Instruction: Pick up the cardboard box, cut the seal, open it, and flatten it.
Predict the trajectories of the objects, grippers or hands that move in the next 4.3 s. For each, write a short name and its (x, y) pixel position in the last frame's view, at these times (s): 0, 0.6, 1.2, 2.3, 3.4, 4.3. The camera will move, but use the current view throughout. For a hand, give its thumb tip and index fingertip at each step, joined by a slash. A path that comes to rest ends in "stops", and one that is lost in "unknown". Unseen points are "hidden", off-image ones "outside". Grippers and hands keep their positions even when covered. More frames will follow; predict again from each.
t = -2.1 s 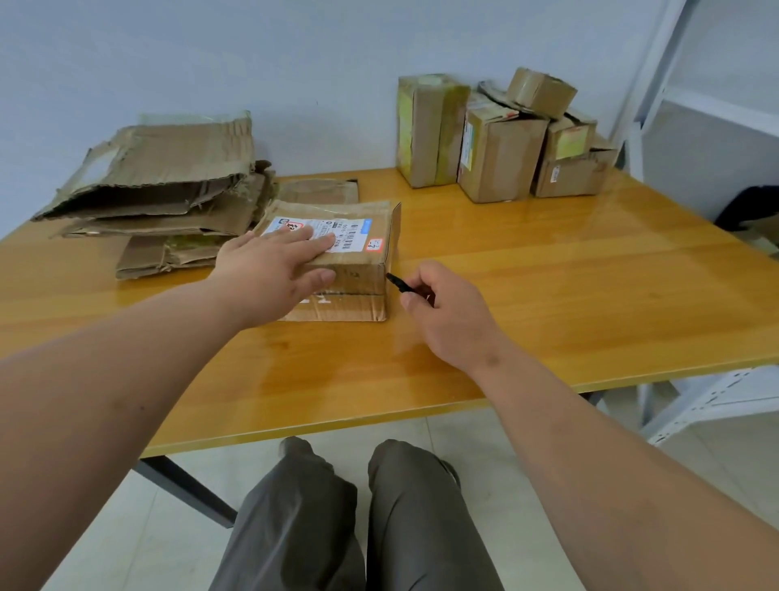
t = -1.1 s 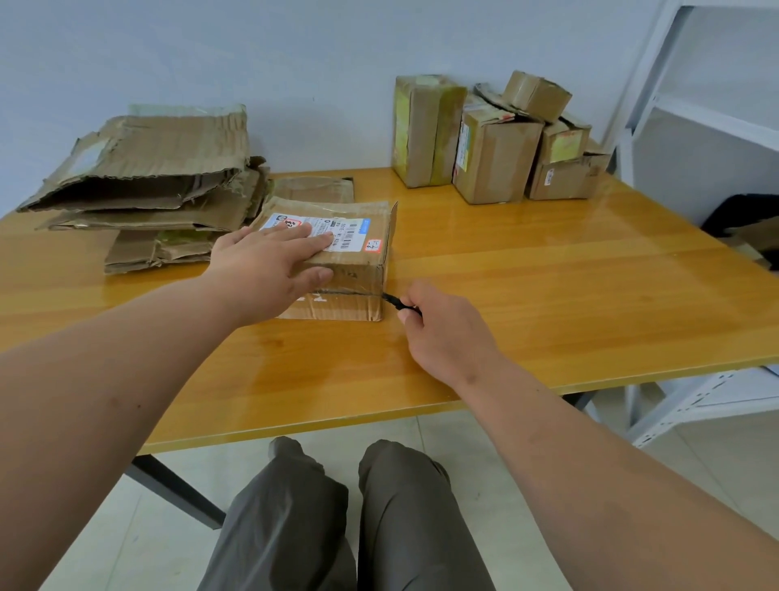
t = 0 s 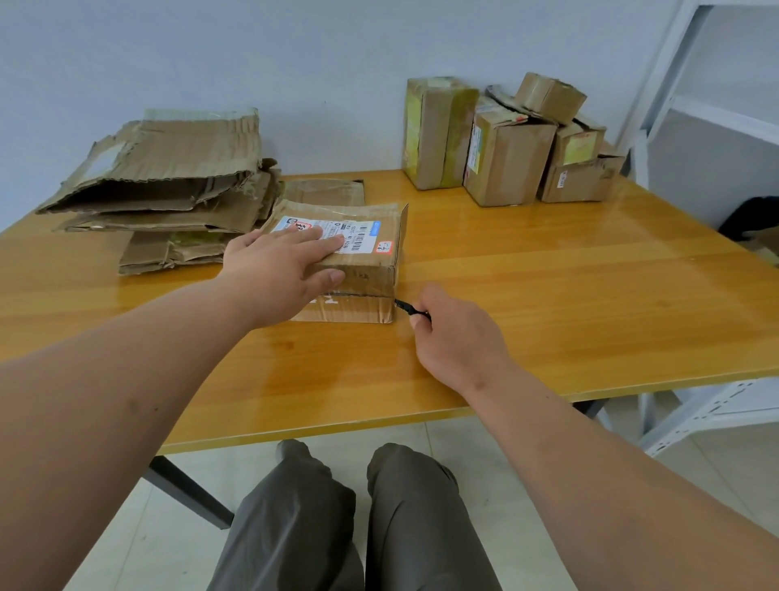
cardboard box with white shipping label: (335, 262) (336, 262) (352, 272) stops
black utility knife: (420, 314) (413, 319) (460, 294) (310, 324) (353, 314) (369, 302)
left hand: (340, 266)/(343, 229) (339, 269)/(342, 232) (336, 270)/(339, 250) (326, 279)/(331, 263) stops
right hand: (418, 310)/(417, 316) (421, 321)/(419, 327) (458, 295)/(449, 302) (327, 331)/(319, 331) (374, 320)/(369, 322) (388, 316)/(381, 315)

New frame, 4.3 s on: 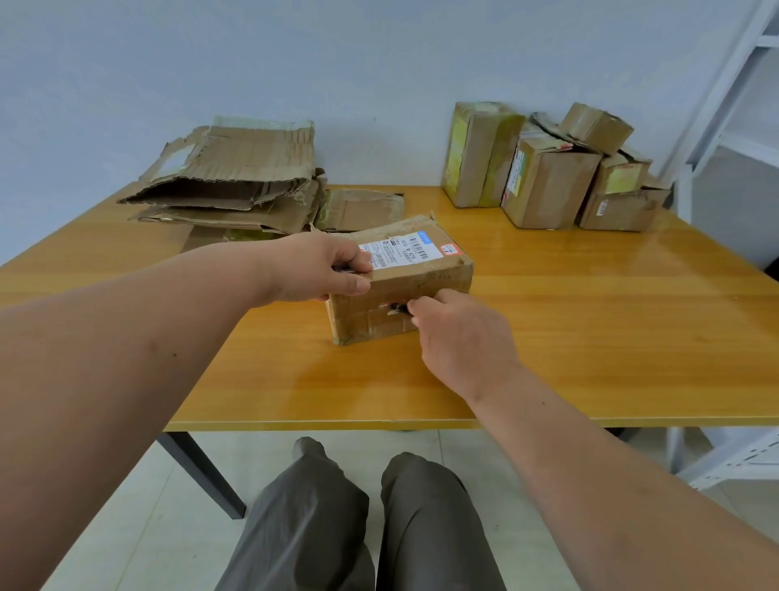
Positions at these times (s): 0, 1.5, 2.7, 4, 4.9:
cardboard box with white shipping label: (394, 279) (400, 278) (403, 272) stops
black utility knife: (408, 310) (446, 303) (496, 297) (474, 311) (475, 307)
left hand: (371, 285)/(378, 273) (377, 280)/(384, 271) (393, 271)/(379, 269) (436, 267)/(442, 250) (408, 269)/(408, 263)
right hand: (425, 324)/(418, 323) (455, 300)/(447, 299) (503, 293)/(495, 303) (476, 313)/(466, 293) (480, 311)/(467, 300)

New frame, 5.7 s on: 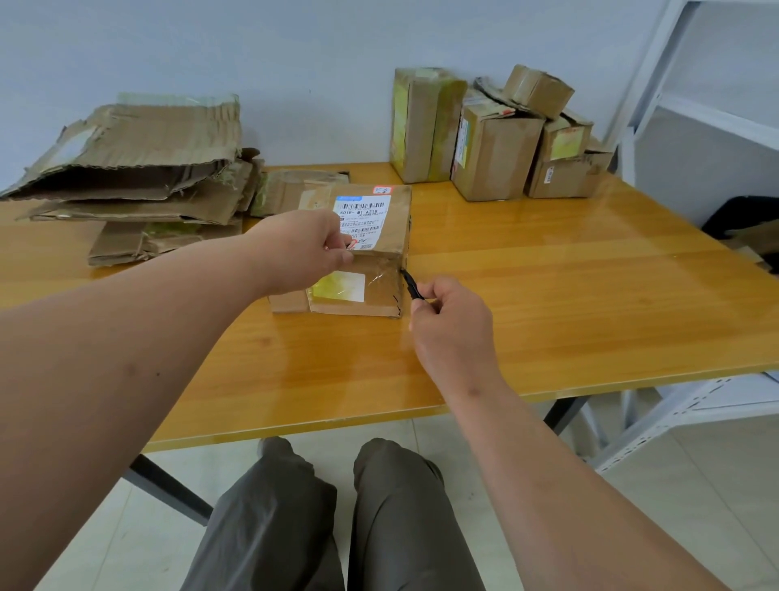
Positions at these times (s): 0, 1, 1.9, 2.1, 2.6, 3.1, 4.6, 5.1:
cardboard box with white shipping label: (343, 251) (346, 250) (345, 250) (346, 251) (345, 250) (344, 250) (359, 252) (356, 250)
black utility knife: (417, 295) (417, 314) (418, 311) (417, 311) (402, 319) (424, 318) (456, 236) (465, 256)
left hand: (350, 251)/(335, 256) (353, 257)/(336, 261) (352, 252)/(335, 258) (353, 252)/(338, 257) (350, 252)/(332, 257) (339, 263)/(338, 259) (310, 283)/(344, 234) (334, 299)/(345, 221)
right hand: (419, 298)/(406, 289) (433, 333)/(420, 332) (430, 327)/(414, 320) (427, 323)/(413, 317) (426, 337)/(412, 343) (446, 331)/(430, 332) (433, 237)/(436, 233) (427, 238)/(440, 249)

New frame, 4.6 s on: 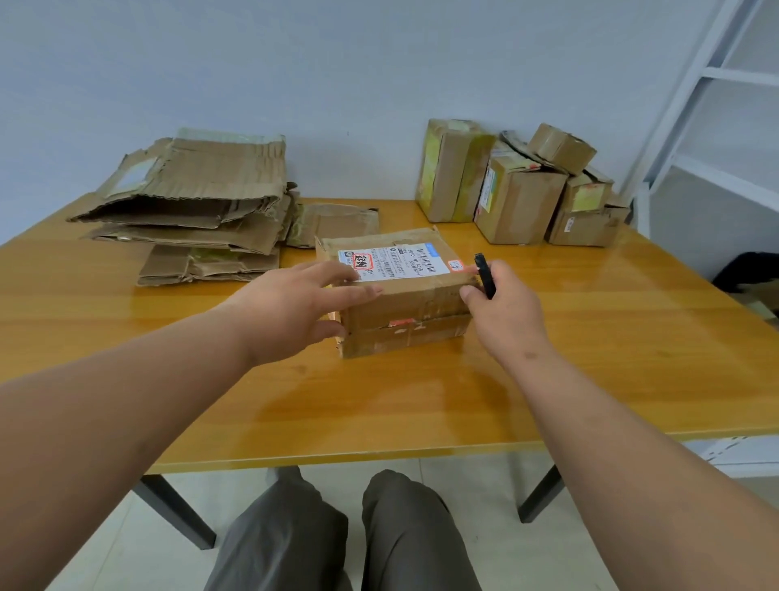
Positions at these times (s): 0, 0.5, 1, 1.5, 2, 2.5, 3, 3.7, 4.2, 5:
cardboard box with white shipping label: (397, 292) (394, 290) (390, 291) (391, 290) (397, 281) (405, 290) (386, 293) (413, 300) (403, 323) (400, 322)
black utility knife: (488, 283) (496, 303) (490, 311) (486, 317) (506, 303) (489, 266) (495, 312) (525, 329) (439, 315) (449, 288)
left hand: (350, 319)/(386, 275) (372, 335)/(386, 263) (370, 329)/(367, 268) (373, 321)/(375, 267) (368, 280)/(367, 274) (373, 269)/(338, 284) (368, 292)/(300, 250) (354, 318)/(370, 283) (388, 327)/(372, 306) (393, 332)/(373, 289)
right hand: (466, 282)/(468, 278) (460, 283)/(473, 295) (454, 286)/(462, 295) (457, 289)/(452, 293) (479, 292)/(466, 276) (433, 290)/(476, 262) (464, 288)/(465, 267) (508, 318)/(497, 299) (462, 324)/(435, 286) (461, 301)/(449, 302)

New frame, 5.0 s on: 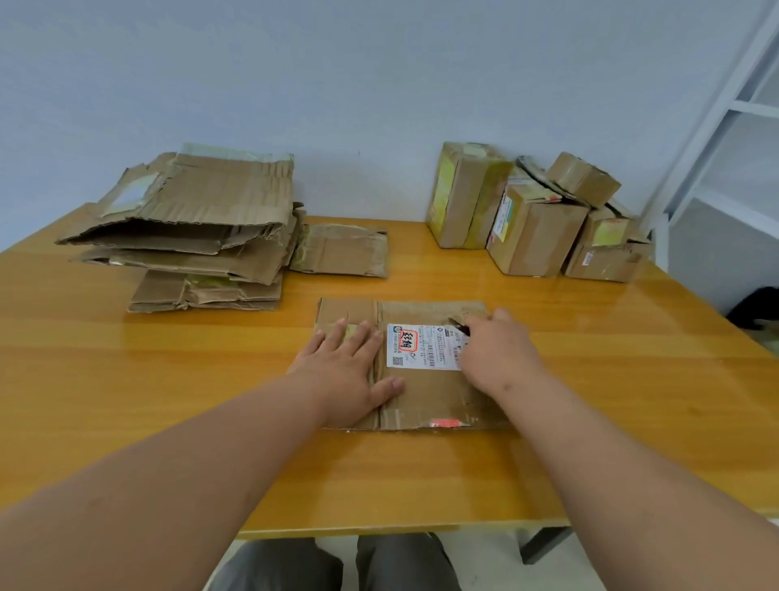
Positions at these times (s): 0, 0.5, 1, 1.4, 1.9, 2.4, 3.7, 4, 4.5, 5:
cardboard box with white shipping label: (409, 363) (416, 384) (421, 326) (414, 221) (349, 237) (356, 230) (364, 218) stops
black utility knife: (463, 328) (521, 373) (540, 356) (482, 291) (404, 296) (487, 244) (586, 149) (562, 250) (527, 296) (532, 327)
tall cardboard box with yellow tape: (467, 195) (467, 195) (467, 195) (467, 195) (467, 195) (467, 195) (505, 215) (451, 313) (414, 342) (381, 337)
left hand: (402, 376)/(380, 324) (377, 380)/(391, 353) (374, 332)/(385, 300) (357, 233)/(360, 210) (342, 287)/(352, 253) (397, 256)/(394, 228) (414, 198)/(422, 185) (409, 205)/(385, 163) (424, 301)/(401, 227) (335, 270)/(382, 232)
right hand: (475, 343)/(462, 342) (487, 356)/(485, 355) (510, 330)/(515, 322) (472, 268)/(476, 255) (385, 275)/(373, 282) (482, 248)/(479, 258) (533, 149)/(574, 141) (489, 260)/(513, 209) (458, 314)/(457, 243) (458, 323)/(480, 240)

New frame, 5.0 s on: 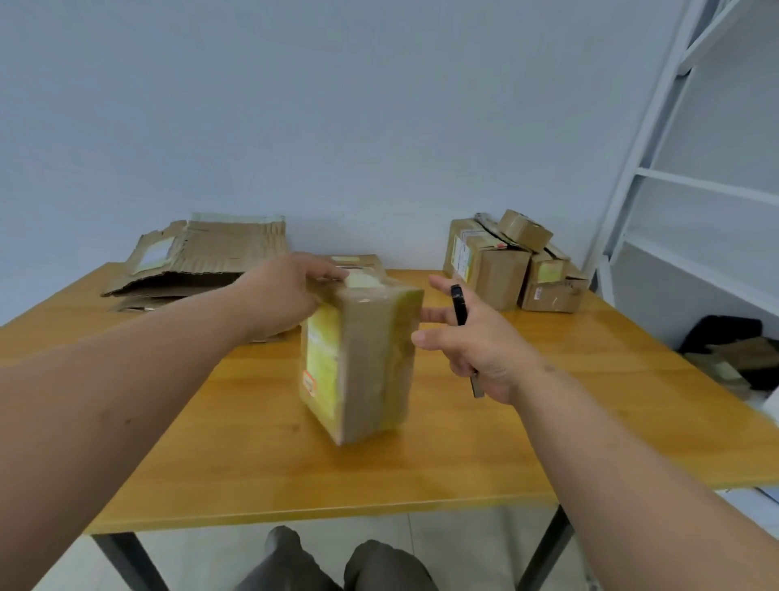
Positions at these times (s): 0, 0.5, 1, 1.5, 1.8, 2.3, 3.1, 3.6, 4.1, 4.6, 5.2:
black utility knife: (466, 338) (448, 352) (411, 357) (395, 361) (393, 356) (386, 349) (386, 419) (371, 441) (421, 375) (354, 321) (402, 321)
left hand: (322, 302)/(356, 274) (363, 312)/(352, 285) (374, 312)/(350, 286) (367, 319)/(347, 288) (367, 317)/(345, 287) (368, 319)/(344, 290) (364, 314)/(345, 287) (362, 317)/(342, 290) (348, 362)/(350, 283) (341, 355)/(347, 287) (344, 354)/(352, 290)
right hand: (412, 336)/(427, 277) (404, 327)/(422, 316) (402, 365)/(393, 368) (388, 364)/(383, 370) (389, 359)/(383, 364) (384, 352)/(385, 368) (387, 420)/(386, 431) (395, 450)/(384, 462) (420, 381)/(420, 389) (374, 307)/(346, 310) (407, 302)/(380, 320)

